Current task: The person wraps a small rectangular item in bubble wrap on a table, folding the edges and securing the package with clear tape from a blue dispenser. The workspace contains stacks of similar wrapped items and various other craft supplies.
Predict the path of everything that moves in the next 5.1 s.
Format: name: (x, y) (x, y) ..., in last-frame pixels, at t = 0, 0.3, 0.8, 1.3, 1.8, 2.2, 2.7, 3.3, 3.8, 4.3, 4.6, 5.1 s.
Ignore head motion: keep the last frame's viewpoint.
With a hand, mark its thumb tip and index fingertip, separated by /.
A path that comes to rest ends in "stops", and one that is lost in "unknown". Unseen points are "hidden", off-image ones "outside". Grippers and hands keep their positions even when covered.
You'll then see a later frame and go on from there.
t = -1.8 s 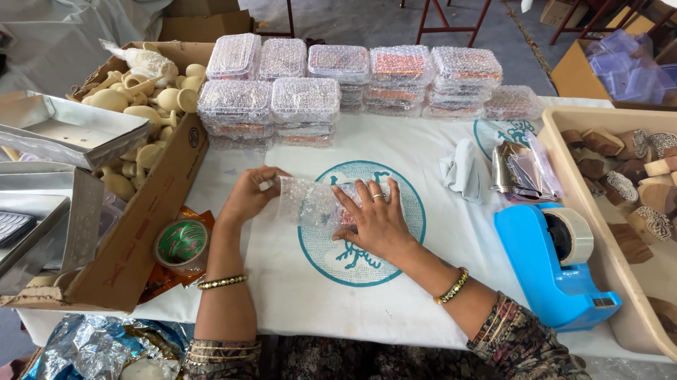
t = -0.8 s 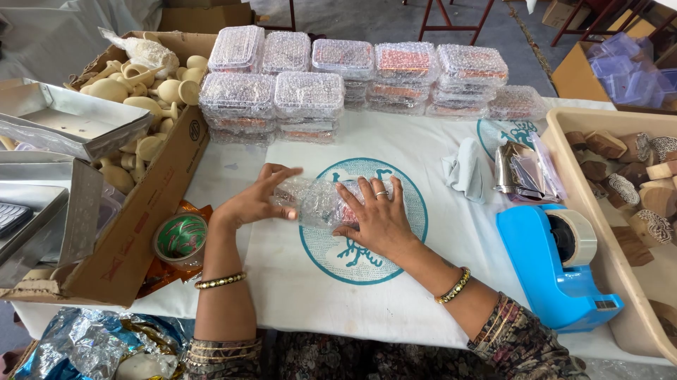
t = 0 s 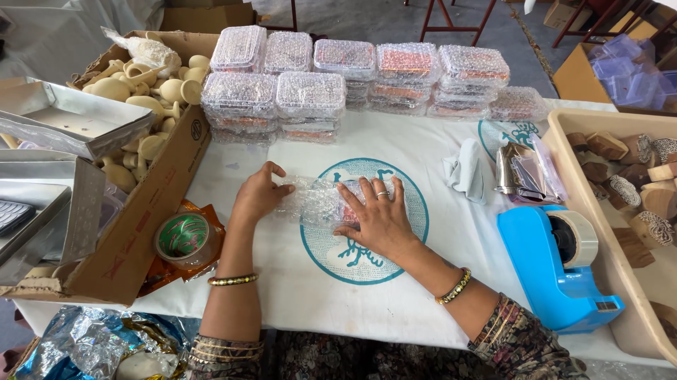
left hand: (294, 187)/(278, 175) (301, 193)/(282, 182) (295, 207)/(291, 187) (288, 216)/(293, 185) (295, 188)/(286, 196) (280, 207)/(299, 175) (280, 191)/(291, 169) (286, 184)/(288, 189) (287, 194)/(293, 174) (307, 186)/(309, 182) (321, 215)/(312, 187) (303, 185)/(291, 184)
right hand: (334, 233)/(339, 185) (334, 234)/(339, 185) (333, 234)/(341, 186) (335, 232)/(343, 187) (324, 198)/(352, 193) (323, 201)/(324, 188) (330, 203)/(320, 191) (328, 203)/(313, 189) (330, 206)/(324, 199) (326, 202)/(323, 196) (324, 197)/(321, 190) (327, 199)/(321, 188)

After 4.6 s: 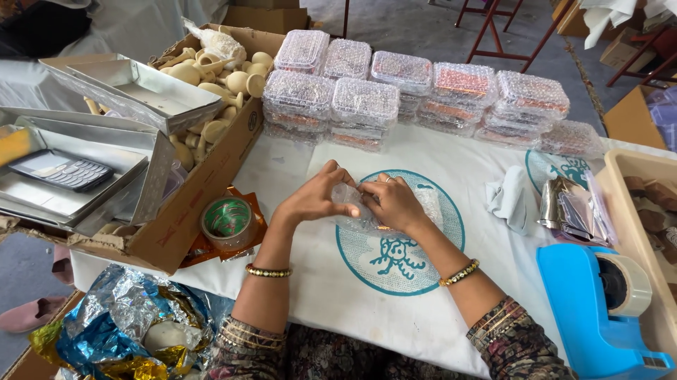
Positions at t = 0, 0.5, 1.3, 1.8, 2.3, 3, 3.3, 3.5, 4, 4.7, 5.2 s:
small box in bubble wrap: (385, 209) (384, 210) (392, 209) (396, 197) (397, 206) (403, 200) (408, 200) (410, 202) (416, 201) stops
left hand: (359, 216)/(353, 188) (343, 184)/(332, 181) (349, 182)/(345, 144) (384, 196)/(362, 167) (389, 188)/(367, 143) (402, 207)/(386, 148) (407, 211)/(388, 147) (410, 213)/(385, 144) (410, 209)/(407, 167) (404, 210)/(428, 201) (406, 214)/(424, 163)
right hand: (362, 199)/(360, 192) (364, 201)/(360, 190) (356, 202)/(365, 193) (378, 174)/(390, 175) (390, 175)/(400, 173) (403, 172)/(405, 167) (412, 170)/(411, 163) (412, 171)/(414, 162) (427, 158)/(426, 155) (437, 147)/(449, 127) (438, 157)/(449, 143)

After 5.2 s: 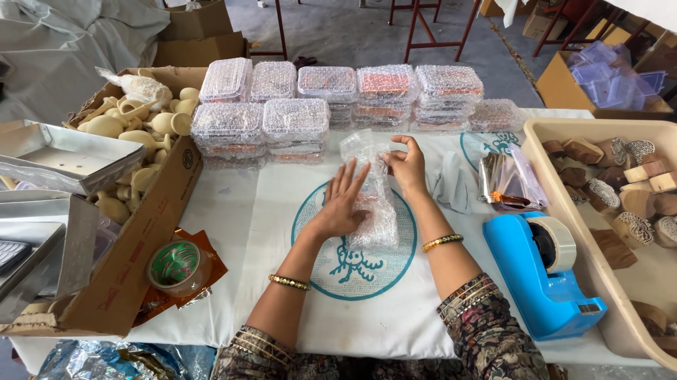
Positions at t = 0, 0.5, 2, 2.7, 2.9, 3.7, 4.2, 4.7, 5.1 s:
small box in bubble wrap: (373, 205) (377, 211) (373, 213) (374, 216) (374, 215) (375, 215) (375, 217) stops
left hand: (365, 216)/(369, 164) (363, 219)/(384, 184) (370, 212)/(367, 176) (364, 214)/(372, 186) (365, 213)/(374, 174) (368, 212)/(377, 185) (372, 199)/(373, 187) (354, 195)/(367, 189) (372, 228)/(378, 197)
right hand: (385, 154)/(392, 139) (357, 159)/(375, 158) (379, 191)/(373, 185) (381, 206)/(398, 185) (379, 204)/(396, 190) (384, 200)/(396, 180) (383, 202)/(386, 190) (383, 200)/(390, 194) (389, 202)/(385, 194)

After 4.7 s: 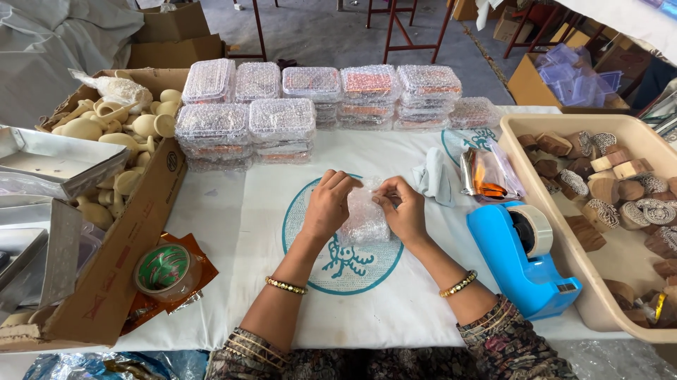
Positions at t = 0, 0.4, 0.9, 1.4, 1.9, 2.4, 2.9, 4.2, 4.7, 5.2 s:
small box in bubble wrap: (366, 214) (367, 218) (367, 217) (366, 218) (364, 216) (366, 215) (365, 214) (366, 196) (365, 198) (372, 196)
left hand: (345, 192)/(358, 185) (365, 223)/(370, 193) (365, 234)/(369, 209) (363, 231)/(369, 208) (358, 216)/(364, 207) (364, 233)/(364, 211) (365, 233)/(362, 210) (371, 204)/(357, 182) (373, 207)/(355, 180) (369, 230)/(359, 169)
right hand: (374, 196)/(380, 190) (380, 198)/(376, 190) (390, 214)/(380, 210) (370, 226)/(381, 213) (367, 227)/(374, 210) (374, 233)/(374, 212) (373, 236)/(377, 214) (364, 220)/(379, 176) (377, 200)/(371, 186) (379, 193)/(377, 184)

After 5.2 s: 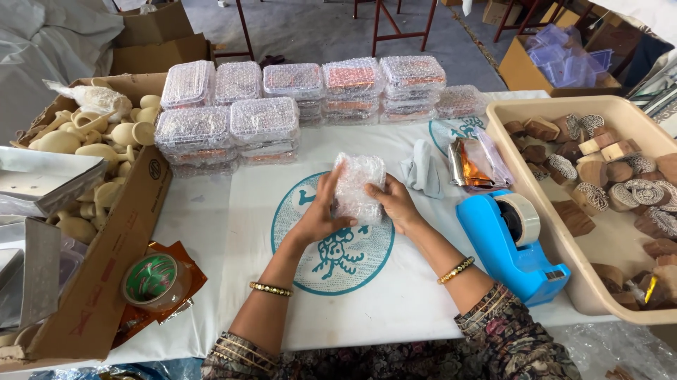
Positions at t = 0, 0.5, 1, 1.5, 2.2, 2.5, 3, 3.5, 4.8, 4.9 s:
small box in bubble wrap: (359, 189) (353, 187) (346, 189) (344, 194) (344, 195) (344, 195) (343, 196) (343, 187) (351, 190) (351, 190)
strip of clear tape: hidden hidden hidden hidden (530, 247) (535, 259) (546, 274) (542, 271) (348, 184) (349, 184)
left hand: (357, 224)/(343, 163) (346, 199)/(350, 183) (337, 197)/(344, 189) (332, 200)/(338, 191) (332, 203)/(339, 192) (331, 205)/(337, 193) (330, 205)/(336, 193) (329, 196)/(336, 185) (347, 195)/(349, 183) (347, 195)/(349, 183)
right hand: (366, 186)/(365, 176) (362, 189)/(372, 164) (355, 212)/(355, 201) (541, 264)/(545, 259) (540, 257)/(537, 256) (544, 268)/(557, 248) (551, 283)/(564, 267) (546, 280)/(559, 264) (356, 184)/(352, 185) (355, 186)/(352, 186)

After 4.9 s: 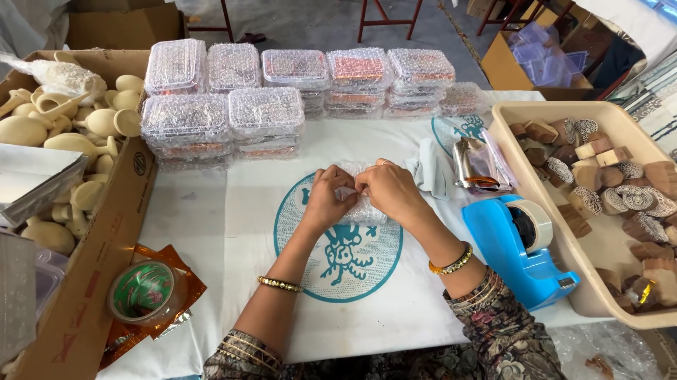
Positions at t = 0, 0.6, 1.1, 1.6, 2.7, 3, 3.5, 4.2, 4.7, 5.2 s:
strip of clear tape: (358, 189) (360, 185) (375, 176) (360, 193) stops
right hand: (365, 191)/(361, 191) (367, 185)/(363, 173) (377, 176)/(376, 173) (367, 192)/(361, 188) (367, 187)/(364, 173) (364, 190)/(369, 175) (358, 189)/(368, 178) (360, 193)/(367, 178) (377, 206)/(366, 195) (374, 238)/(368, 192)

